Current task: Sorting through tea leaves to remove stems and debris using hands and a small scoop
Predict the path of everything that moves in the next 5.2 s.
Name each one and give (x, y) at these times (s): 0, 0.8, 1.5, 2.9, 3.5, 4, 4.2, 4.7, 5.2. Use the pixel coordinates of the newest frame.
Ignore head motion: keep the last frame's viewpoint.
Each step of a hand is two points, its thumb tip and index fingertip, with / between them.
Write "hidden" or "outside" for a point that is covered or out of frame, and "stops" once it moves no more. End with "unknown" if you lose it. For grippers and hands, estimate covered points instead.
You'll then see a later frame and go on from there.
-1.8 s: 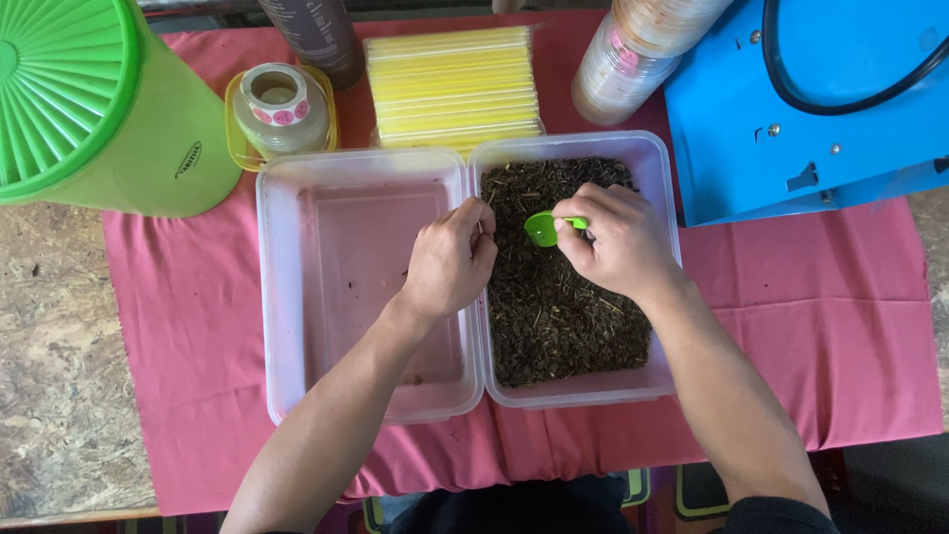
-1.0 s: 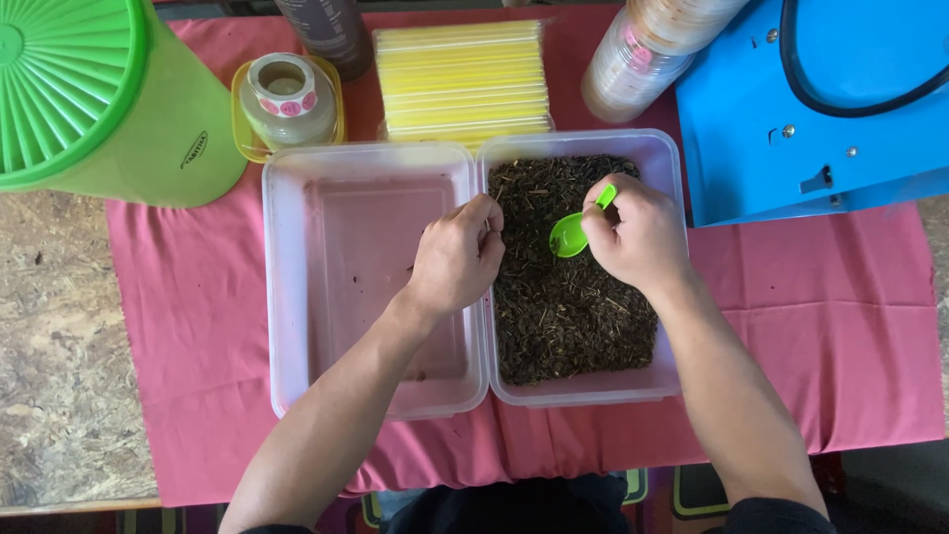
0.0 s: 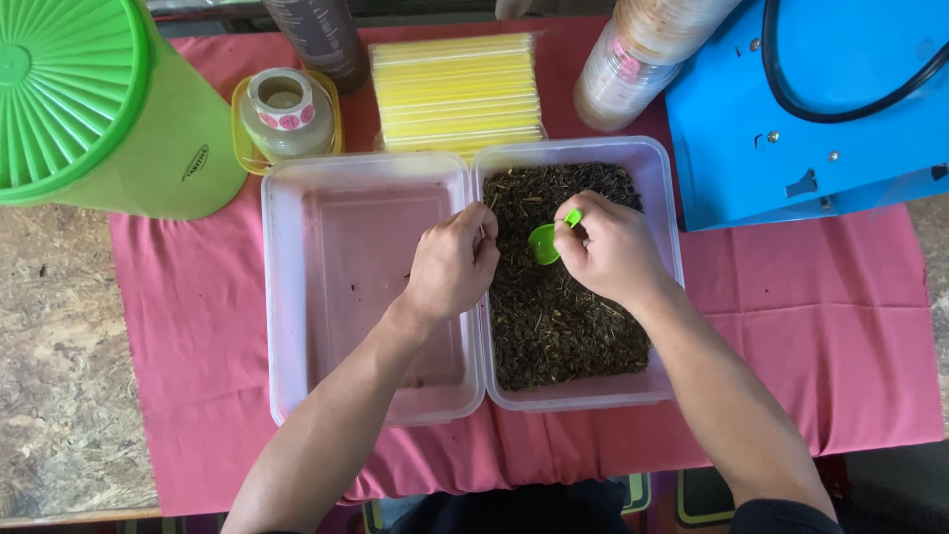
small green plastic scoop: (552, 237) (569, 224) (558, 236) (547, 239) (543, 242) (562, 234) (567, 227) (561, 220) (545, 245)
right hand: (559, 217)/(564, 231) (585, 205)/(579, 214) (574, 217)/(564, 228) (555, 220)/(547, 218) (551, 232)/(537, 234) (569, 209)/(565, 210) (580, 204)/(576, 206) (575, 215)/(563, 216) (556, 236)/(550, 240)

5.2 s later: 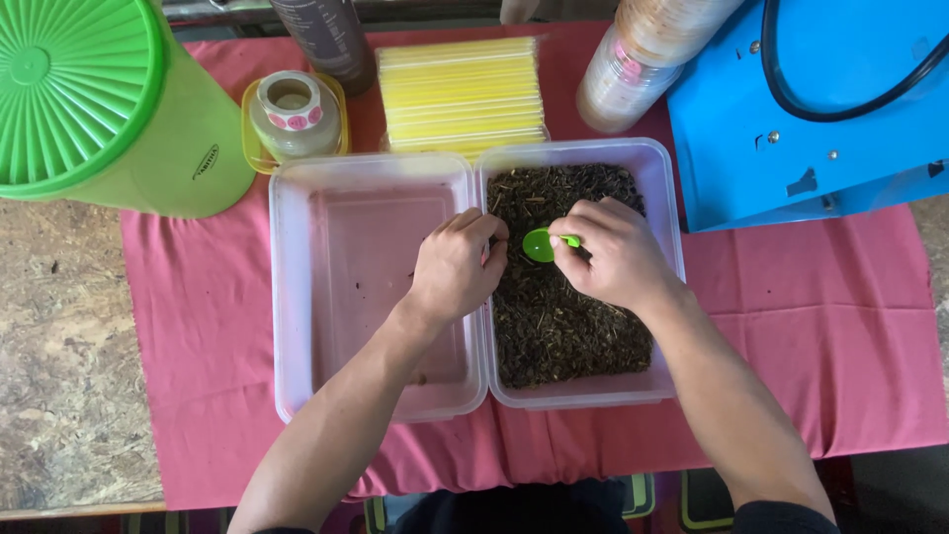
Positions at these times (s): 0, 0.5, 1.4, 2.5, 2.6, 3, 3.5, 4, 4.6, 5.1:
small green plastic scoop: (547, 243) (556, 237) (561, 225) (558, 241) (563, 234) (568, 225) (562, 227) (553, 234) (542, 257) (567, 231)
right hand: (559, 234)/(553, 239) (568, 215)/(559, 219) (569, 211)/(565, 218) (567, 218)/(558, 222) (573, 213)/(567, 211) (580, 206)/(573, 206) (573, 207)/(568, 205) (567, 225)/(555, 230) (553, 240)/(544, 250) (578, 209)/(572, 210)

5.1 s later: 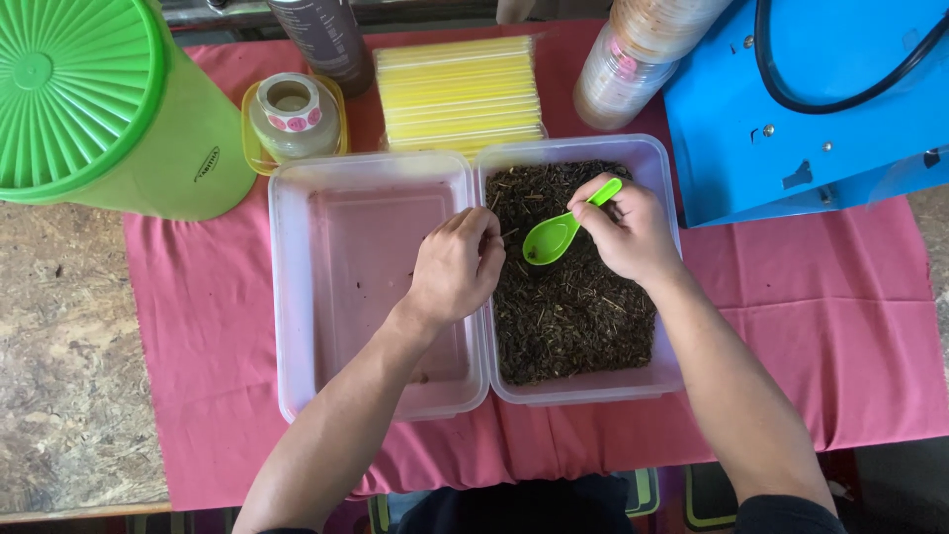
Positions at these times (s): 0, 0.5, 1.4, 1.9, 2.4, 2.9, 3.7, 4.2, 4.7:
small green plastic scoop: (565, 227) (559, 232) (547, 247) (572, 221) (571, 216) (570, 217) (552, 230) stops
left hand: (494, 241)/(494, 241) (494, 247)/(492, 244) (501, 226)/(506, 223) (524, 234)/(526, 232) (528, 253)/(535, 243) (533, 242)/(533, 238) (462, 206)/(465, 206) (441, 245)/(442, 236) (456, 241)/(460, 227)
right hand: (576, 205)/(570, 206) (564, 211)/(559, 213) (552, 222)/(546, 231) (583, 202)/(579, 204) (581, 200)/(576, 199) (581, 201)/(576, 203) (560, 210)/(558, 218) stops

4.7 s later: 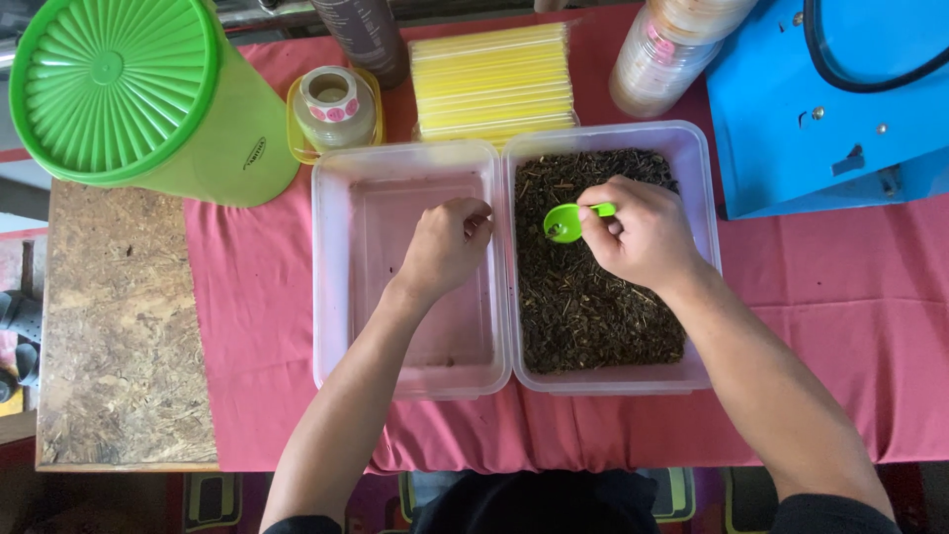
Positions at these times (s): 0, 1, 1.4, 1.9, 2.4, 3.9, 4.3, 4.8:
small green plastic scoop: (574, 220) (618, 204) (591, 227) (616, 197) (619, 167) (579, 176) (570, 213) (595, 208)
left hand: (483, 228)/(488, 214) (533, 205)/(540, 205) (542, 211)/(546, 210) (535, 206)/(543, 203) (525, 215)/(532, 202) (528, 210)/(534, 202) (530, 211)/(535, 202) (535, 217)/(541, 208)
right hand: (582, 204)/(578, 209) (636, 185)/(628, 197) (605, 204)/(598, 219) (626, 198)/(615, 205) (630, 175)/(616, 171) (589, 183)/(575, 181) (578, 214)/(563, 219) (600, 193)/(592, 199)

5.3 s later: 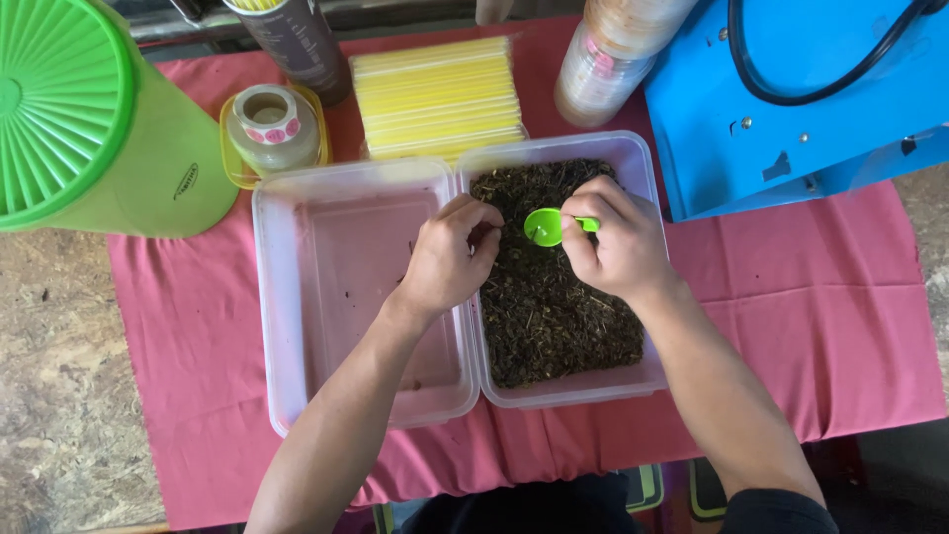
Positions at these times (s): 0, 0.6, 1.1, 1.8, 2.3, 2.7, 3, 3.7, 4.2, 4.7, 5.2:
small green plastic scoop: (556, 225) (539, 242) (545, 236) (559, 227) (562, 223) (546, 235) (543, 252) (523, 248) (528, 231) (538, 222) (566, 216)
left hand: (493, 231)/(499, 223) (493, 231)/(501, 225) (489, 230)/(501, 222) (505, 249)/(517, 245) (512, 245)/(515, 243) (503, 232)/(514, 225) (495, 249)/(507, 234) (454, 264)/(446, 252) (463, 243)/(449, 240) (462, 241)/(450, 242) (465, 242)/(471, 232)
right hand: (565, 209)/(563, 221) (541, 222)/(544, 232) (551, 207)/(544, 216) (568, 202)/(565, 210) (574, 197)/(570, 206) (557, 226)/(552, 230) (553, 232)/(549, 240) (530, 237)/(523, 236) (546, 237)/(531, 240) (555, 213)/(548, 217) (583, 200)/(582, 214)

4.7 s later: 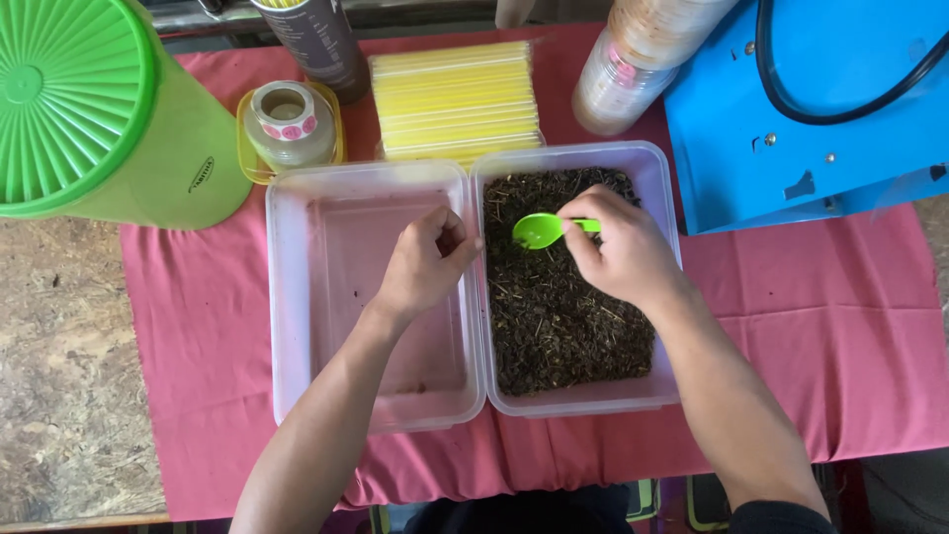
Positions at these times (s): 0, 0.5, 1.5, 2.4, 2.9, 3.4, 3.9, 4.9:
small green plastic scoop: (552, 228) (580, 223) (581, 219) (576, 215) (566, 224) (562, 222) (559, 218) (541, 234)
left hand: (473, 243)/(461, 244) (476, 245)/(482, 235) (481, 246)/(497, 242) (498, 240)/(500, 227) (501, 248)/(503, 245) (499, 252)/(502, 248) (502, 244)/(505, 242) (494, 240)/(498, 244)
right hand: (569, 220)/(561, 224) (597, 208)/(596, 222) (597, 205)/(591, 211) (592, 203)/(587, 205) (580, 211)/(576, 213) (573, 208)/(568, 209) (573, 217)/(563, 220) (555, 233)/(546, 239)

